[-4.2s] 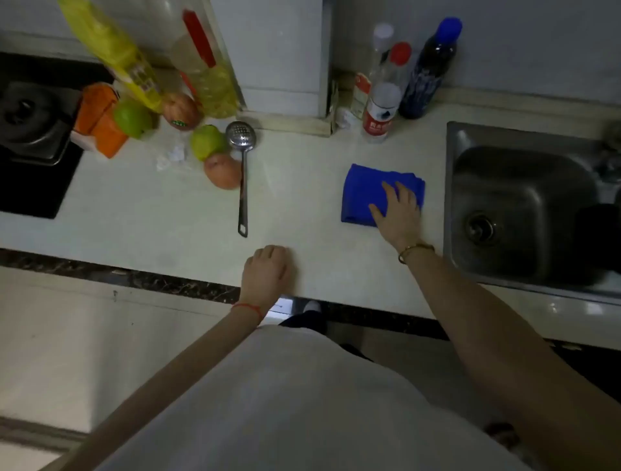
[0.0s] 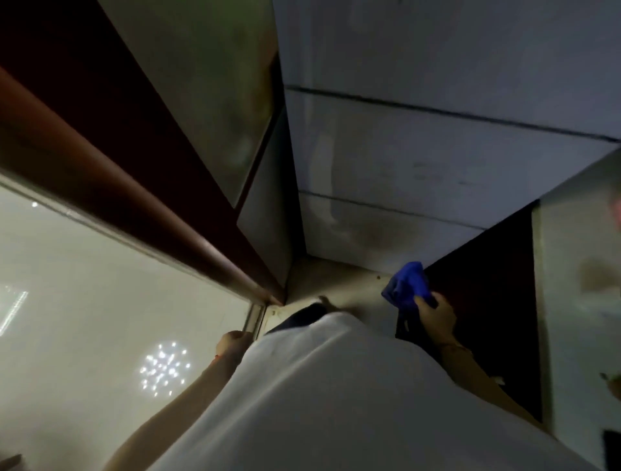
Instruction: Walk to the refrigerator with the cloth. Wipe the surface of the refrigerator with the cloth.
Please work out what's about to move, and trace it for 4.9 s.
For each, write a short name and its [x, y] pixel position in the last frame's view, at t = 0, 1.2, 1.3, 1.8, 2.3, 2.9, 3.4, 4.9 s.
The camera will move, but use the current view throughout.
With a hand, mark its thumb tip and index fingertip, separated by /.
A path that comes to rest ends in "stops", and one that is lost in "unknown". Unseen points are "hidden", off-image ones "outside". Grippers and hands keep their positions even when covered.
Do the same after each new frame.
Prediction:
blue cloth: [408, 286] hidden outside outside outside outside outside hidden
left hand: [251, 337]/[250, 341] outside outside outside outside outside outside unknown

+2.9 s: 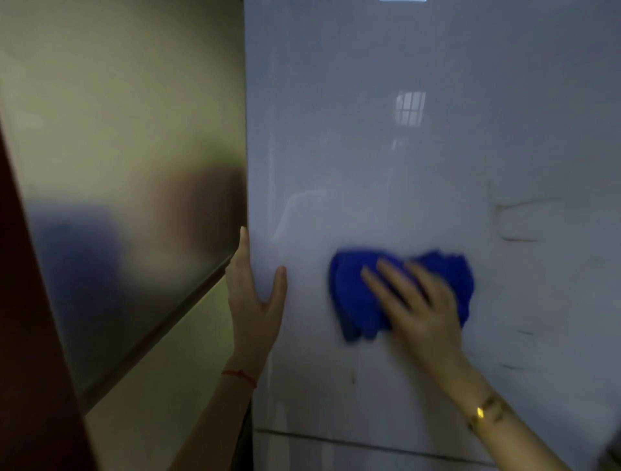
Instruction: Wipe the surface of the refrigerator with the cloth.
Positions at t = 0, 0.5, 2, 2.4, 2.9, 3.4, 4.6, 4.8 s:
blue cloth: [398, 289] [398, 316] [487, 149] [528, 141] [549, 178] [513, 218] [385, 296] [466, 163]
left hand: [283, 266]/[240, 229] [283, 282]/[239, 247] [292, 212]/[240, 178] [295, 214]/[242, 179] [297, 215]/[244, 181] [297, 218]/[242, 182] [293, 224]/[246, 185] [293, 223]/[245, 185]
right hand: [391, 289]/[374, 265] [386, 319]/[379, 294] [467, 145]/[486, 106] [510, 144]/[527, 101] [533, 180]/[553, 141] [492, 216]/[504, 182] [378, 297]/[353, 275] [448, 165]/[459, 126]

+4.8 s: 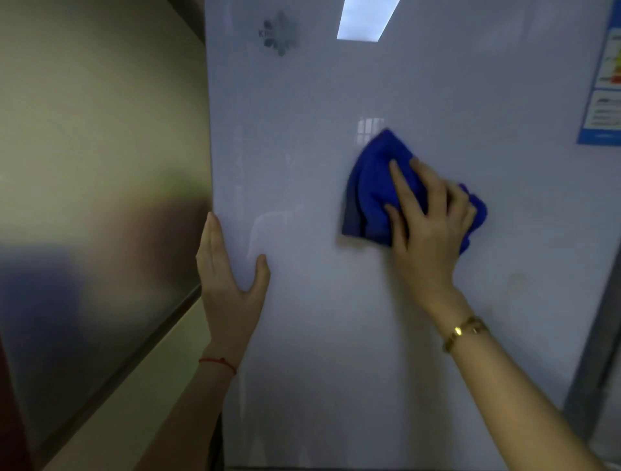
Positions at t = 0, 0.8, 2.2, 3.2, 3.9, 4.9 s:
blue cloth: [408, 196] [454, 350] [447, 353] outside outside outside
left hand: [258, 253]/[210, 219] [273, 268]/[225, 239] [301, 283]/[264, 253] outside outside outside
right hand: [393, 198]/[399, 165] [436, 352]/[435, 326] [438, 352]/[419, 335] [343, 466]/[341, 447] outside outside

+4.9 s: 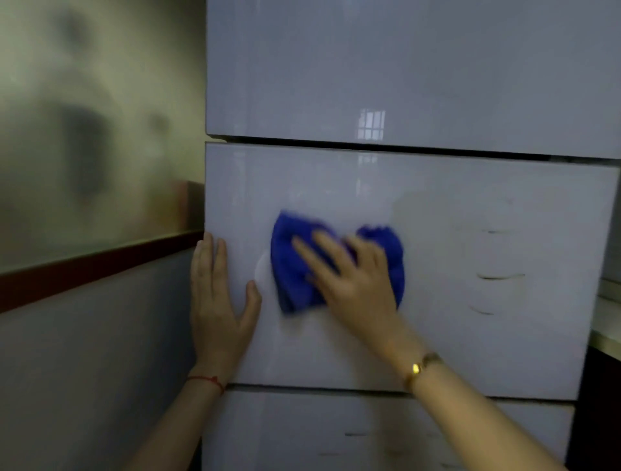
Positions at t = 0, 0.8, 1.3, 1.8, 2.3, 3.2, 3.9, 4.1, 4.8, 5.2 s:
blue cloth: [335, 264] [467, 260] [494, 215] [476, 206] [525, 236] [428, 201] [334, 255] [418, 300] [449, 205] [381, 216]
right hand: [316, 265]/[306, 238] [458, 258]/[465, 229] [492, 200]/[509, 174] [467, 195]/[483, 169] [522, 232]/[542, 208] [419, 200]/[428, 168] [316, 254]/[309, 226] [410, 297]/[403, 271] [443, 192]/[459, 165] [369, 215]/[366, 184]

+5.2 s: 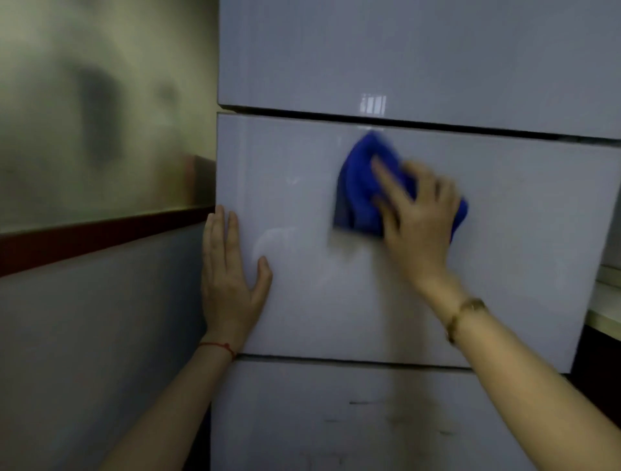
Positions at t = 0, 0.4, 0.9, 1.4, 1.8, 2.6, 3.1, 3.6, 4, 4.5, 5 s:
blue cloth: [393, 190] [354, 345] outside outside [368, 418] [383, 400] [371, 437] [366, 433] outside outside outside
left hand: [257, 251]/[225, 214] [255, 275]/[226, 240] [252, 427]/[225, 397] [251, 429]/[222, 399] [250, 430]/[220, 402] [250, 430]/[220, 403] [252, 433]/[221, 402] [252, 432]/[220, 402] [253, 432]/[222, 401] [264, 431]/[222, 402] [264, 432]/[222, 402]
right hand: [381, 189]/[379, 158] [340, 340]/[325, 321] [319, 470]/[297, 456] [322, 469]/[303, 459] [360, 411]/[350, 400] [377, 398]/[379, 379] [370, 431]/[357, 418] [354, 427]/[355, 410] outside outside/[380, 466] outside/[420, 452]

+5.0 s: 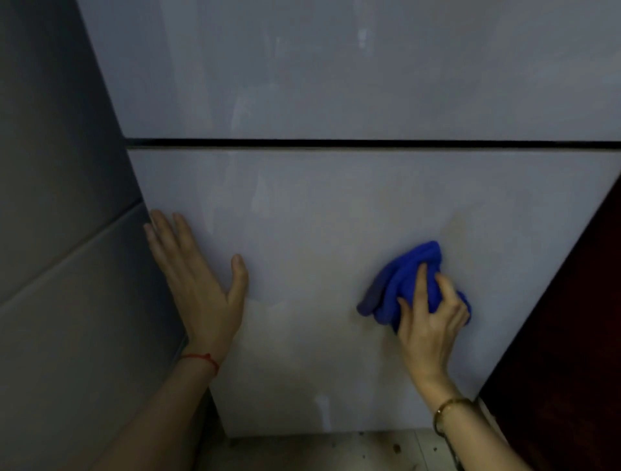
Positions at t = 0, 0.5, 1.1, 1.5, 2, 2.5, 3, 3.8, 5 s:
blue cloth: [415, 289] [373, 307] [427, 311] [402, 316] [382, 304] [330, 289] [319, 267] [412, 208] [361, 200]
right hand: [404, 289]/[422, 263] [372, 309]/[350, 287] [431, 317]/[414, 288] [402, 318]/[379, 296] [380, 302]/[355, 287] [331, 289]/[301, 274] [317, 270]/[289, 252] [423, 215]/[423, 175] [357, 204]/[344, 169]

